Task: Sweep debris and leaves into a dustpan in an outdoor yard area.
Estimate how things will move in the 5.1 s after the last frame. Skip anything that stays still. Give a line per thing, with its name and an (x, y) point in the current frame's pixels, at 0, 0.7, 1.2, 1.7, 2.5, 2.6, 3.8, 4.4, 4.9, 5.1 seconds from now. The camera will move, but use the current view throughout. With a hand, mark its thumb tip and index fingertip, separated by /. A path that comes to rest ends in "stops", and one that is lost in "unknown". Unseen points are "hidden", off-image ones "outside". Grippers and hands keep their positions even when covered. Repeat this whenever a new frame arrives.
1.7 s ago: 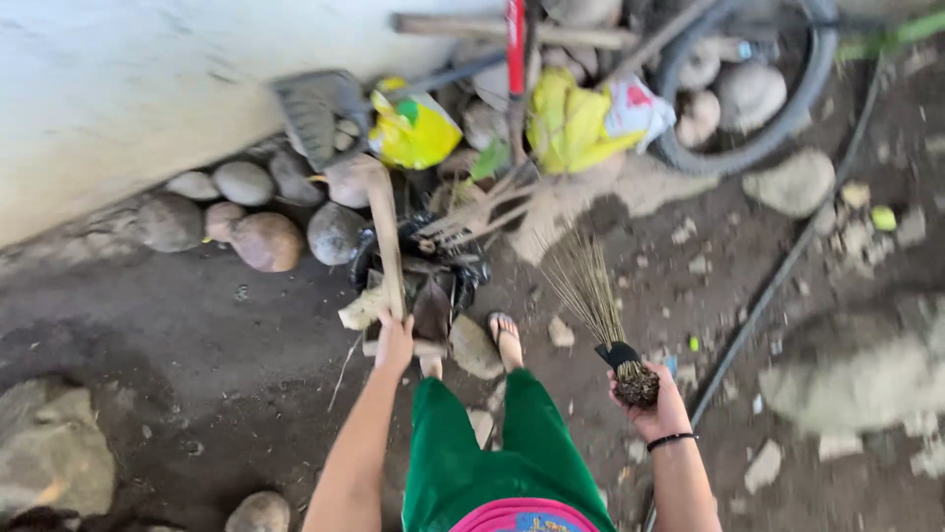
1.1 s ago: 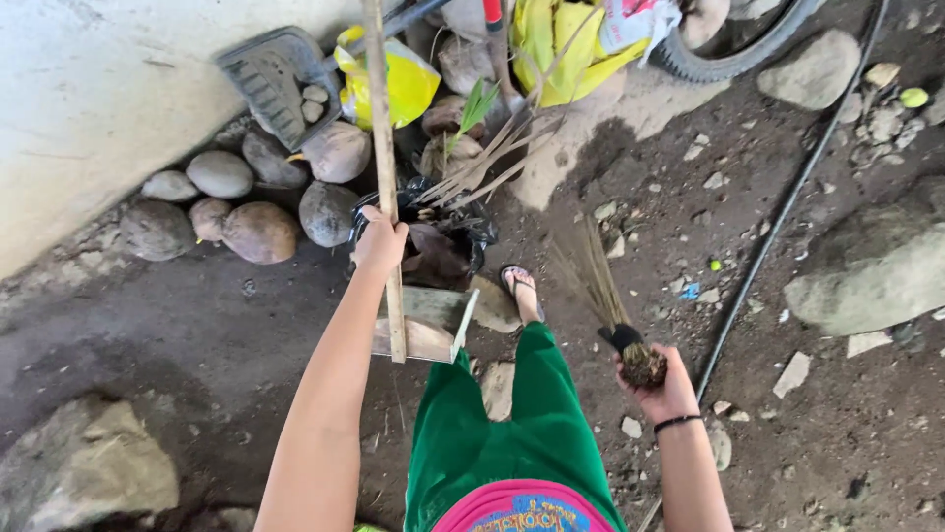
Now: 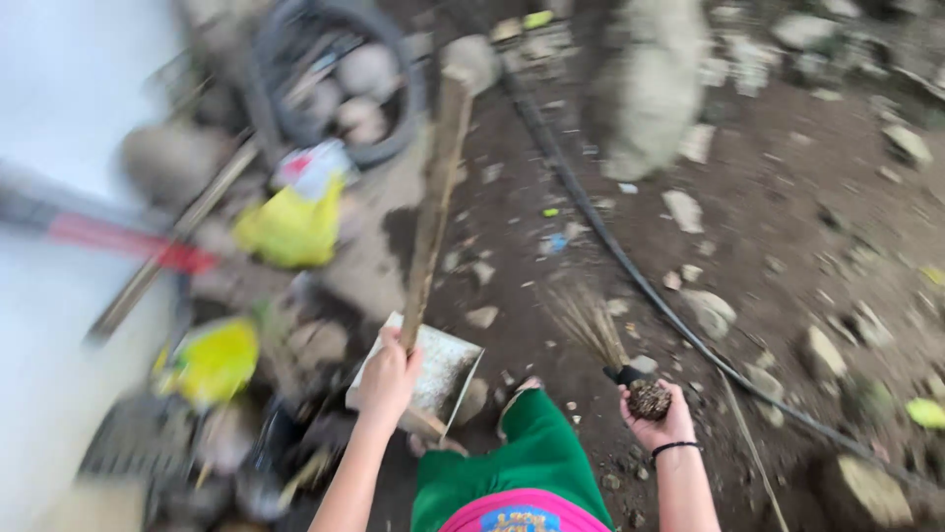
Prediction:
metal dustpan with wooden handle: (425, 375) (702, 248) (804, 225) outside outside outside outside outside outside outside
stick broom with black binding: (605, 343) (834, 417) (931, 416) outside outside outside outside outside outside outside
left hand: (419, 348)/(399, 334) (681, 235)/(677, 219) (793, 175)/(800, 164) outside outside outside outside outside outside outside
right hand: (662, 379)/(637, 376) (849, 491)/(813, 464) (926, 468)/(896, 444) outside outside outside outside outside outside outside

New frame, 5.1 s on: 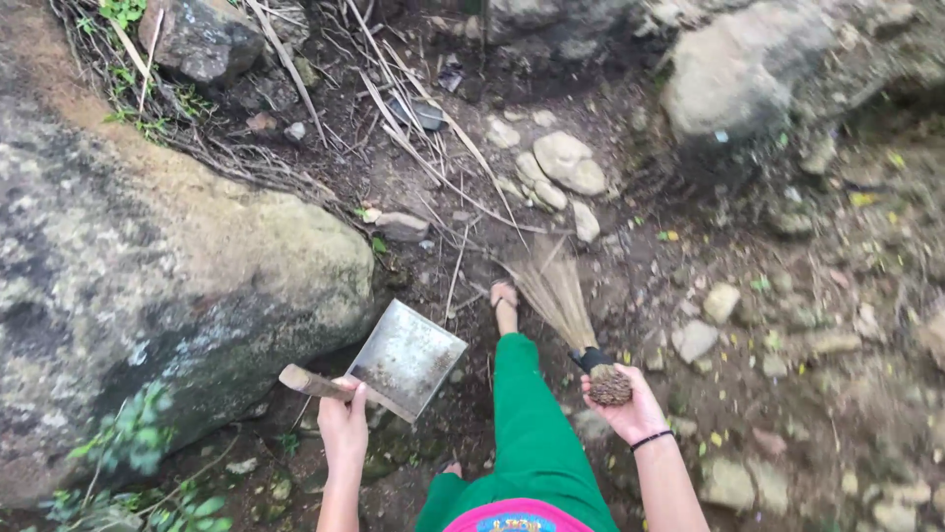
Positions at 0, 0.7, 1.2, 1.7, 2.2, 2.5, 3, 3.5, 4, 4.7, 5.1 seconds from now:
metal dustpan with wooden handle: (406, 359) (413, 193) (409, 181) (410, 164) (412, 176) (411, 171) (409, 149) (414, 159) (414, 186) (404, 204) (398, 213)
stick broom with black binding: (569, 313) outside (508, 59) (453, 57) outside (462, 41) (442, 2) (447, 50) (389, 47) (434, 124) (480, 84)
bunch of dry palm leaves and twigs: (443, 157) (443, 157) (451, 136) (454, 111) (454, 111) (454, 111) (454, 111) (454, 111) (454, 111) (451, 156) (456, 127)
flat dark grey scrap: (415, 112) (415, 112) (415, 112) (426, 139) (487, 199) stops
left hand: (362, 386)/(356, 387) (385, 254)/(376, 253) (387, 231)/(380, 232) (393, 219)/(385, 219) (399, 225)/(393, 227) (395, 222)/(389, 224) (401, 189)/(395, 191) (405, 200)/(399, 200) (407, 227)/(402, 229) (396, 253)/(390, 256) (385, 258)/(381, 259)
right hand: (623, 363)/(598, 367) (485, 58)/(485, 38) (572, 40)/(549, 40) (526, 71)/(509, 69) (490, 8)/(481, 1) (516, 19)/(494, 32) (495, 10)/(483, 2) (503, 60)/(499, 58) (447, 70)/(436, 66) (504, 136)/(492, 131) (522, 99)/(523, 87)

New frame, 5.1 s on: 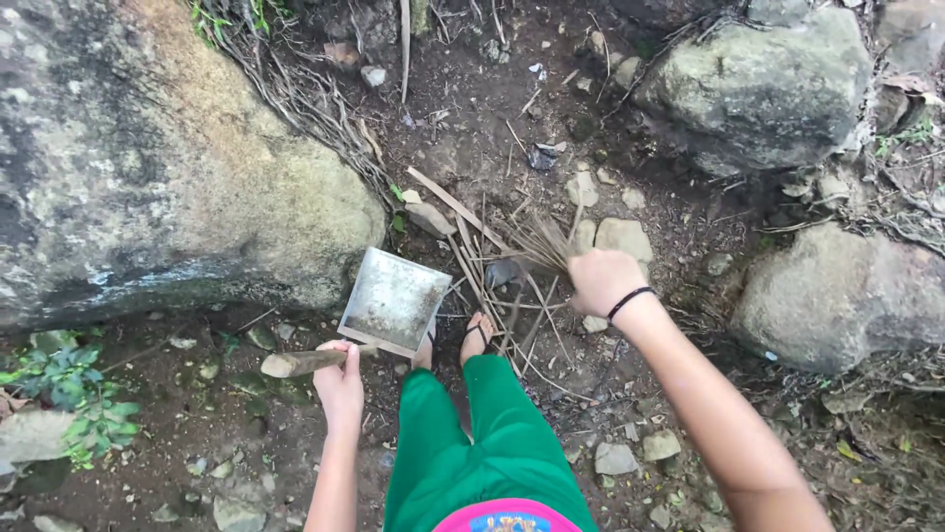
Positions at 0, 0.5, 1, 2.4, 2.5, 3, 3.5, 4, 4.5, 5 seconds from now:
metal dustpan with wooden handle: (394, 301) (358, 309) (358, 306) (423, 258) (425, 255) (453, 238) (437, 251) (437, 279) (439, 312) (443, 363)
stick broom with black binding: (549, 248) (456, 209) (481, 230) (577, 169) (579, 209) (583, 139) (551, 196) (617, 291) (572, 336) (596, 357)
bunch of dry palm leaves and twigs: (495, 278) (475, 291) (488, 296) (506, 292) stops
left hand: (352, 349)/(348, 349) (318, 360)/(311, 362) (320, 352)/(312, 353) (369, 298)/(362, 296) (375, 291)/(369, 289) (396, 279)/(389, 278) (388, 286)/(381, 285) (389, 302)/(384, 299) (380, 356)/(374, 351) (381, 412)/(376, 413)
right hand: (576, 301)/(588, 285) (469, 260)/(470, 258) (496, 290)/(504, 275) (585, 219)/(595, 211) (603, 242)/(607, 231) (612, 170)/(618, 165) (549, 275)/(558, 258) (630, 372)/(648, 350) (574, 420)/(588, 395) (605, 440)/(621, 418)

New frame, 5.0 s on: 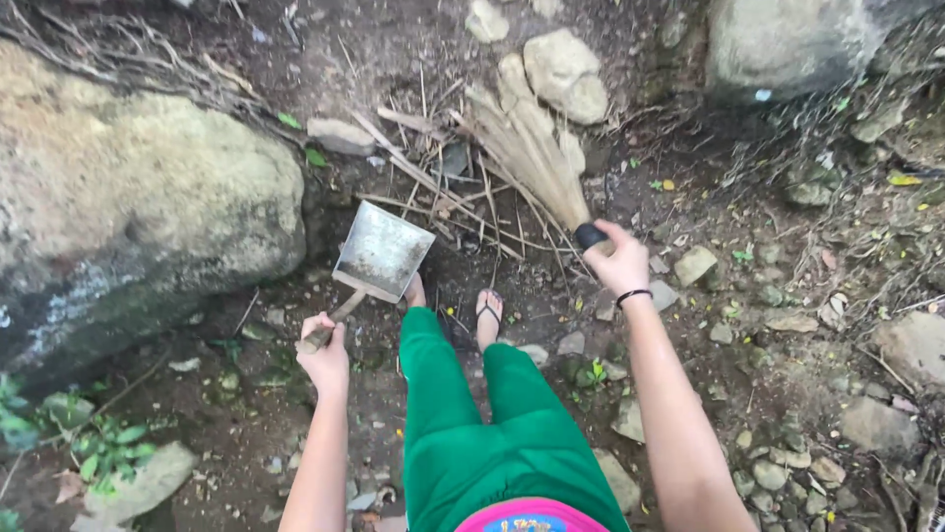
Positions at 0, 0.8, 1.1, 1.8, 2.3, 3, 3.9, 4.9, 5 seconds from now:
metal dustpan with wooden handle: (382, 253) (400, 285) (396, 287) (402, 292) (399, 289) (402, 297) stops
stick broom with black binding: (543, 170) (451, 312) (490, 287) (460, 287) (495, 244) (501, 224) (485, 278) (497, 271) (492, 250)
bunch of dry palm leaves and twigs: (450, 180) (433, 237) (413, 252) (411, 261) (413, 251) (413, 266) (410, 270) (410, 278) (412, 277)
flat dark grey scrap: (453, 158) (399, 243) (363, 302) stops
left hand: (339, 327)/(330, 329) (386, 327)/(380, 328) (382, 336)/(375, 338) (407, 335)/(399, 334) (402, 343)/(396, 342) (416, 358)/(411, 354) (422, 361)/(415, 359) stops
right hand: (588, 253)/(600, 224) (499, 393)/(498, 354) (566, 345)/(563, 315) (522, 354)/(514, 321) (522, 332)/(528, 305) (549, 312)/(550, 279) (532, 358)/(527, 334) (580, 326)/(560, 295) (565, 324)/(550, 289)

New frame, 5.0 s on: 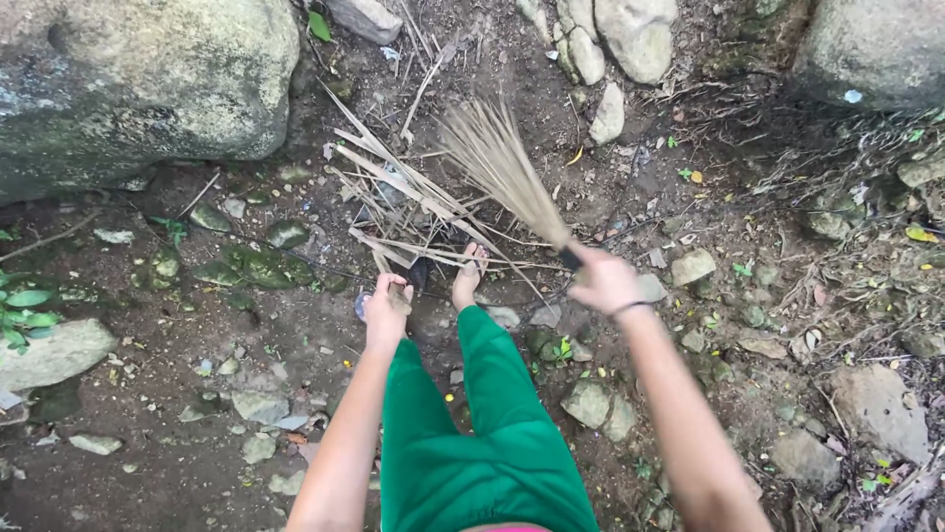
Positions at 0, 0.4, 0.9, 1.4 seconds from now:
metal dustpan with wooden handle: (400, 219) (401, 229) (397, 289) (276, 454)
stick broom with black binding: (517, 183) (464, 263) (479, 307) (369, 423)
bunch of dry palm leaves and twigs: (413, 192) (420, 210) (406, 253) (286, 392)
left hand: (407, 288)/(399, 282) (406, 285)/(393, 287) (377, 371)/(369, 381) (303, 530)/outside
right hand: (578, 288)/(571, 246) (527, 348)/(517, 305) (567, 407)/(549, 350) (489, 496)/(455, 443)

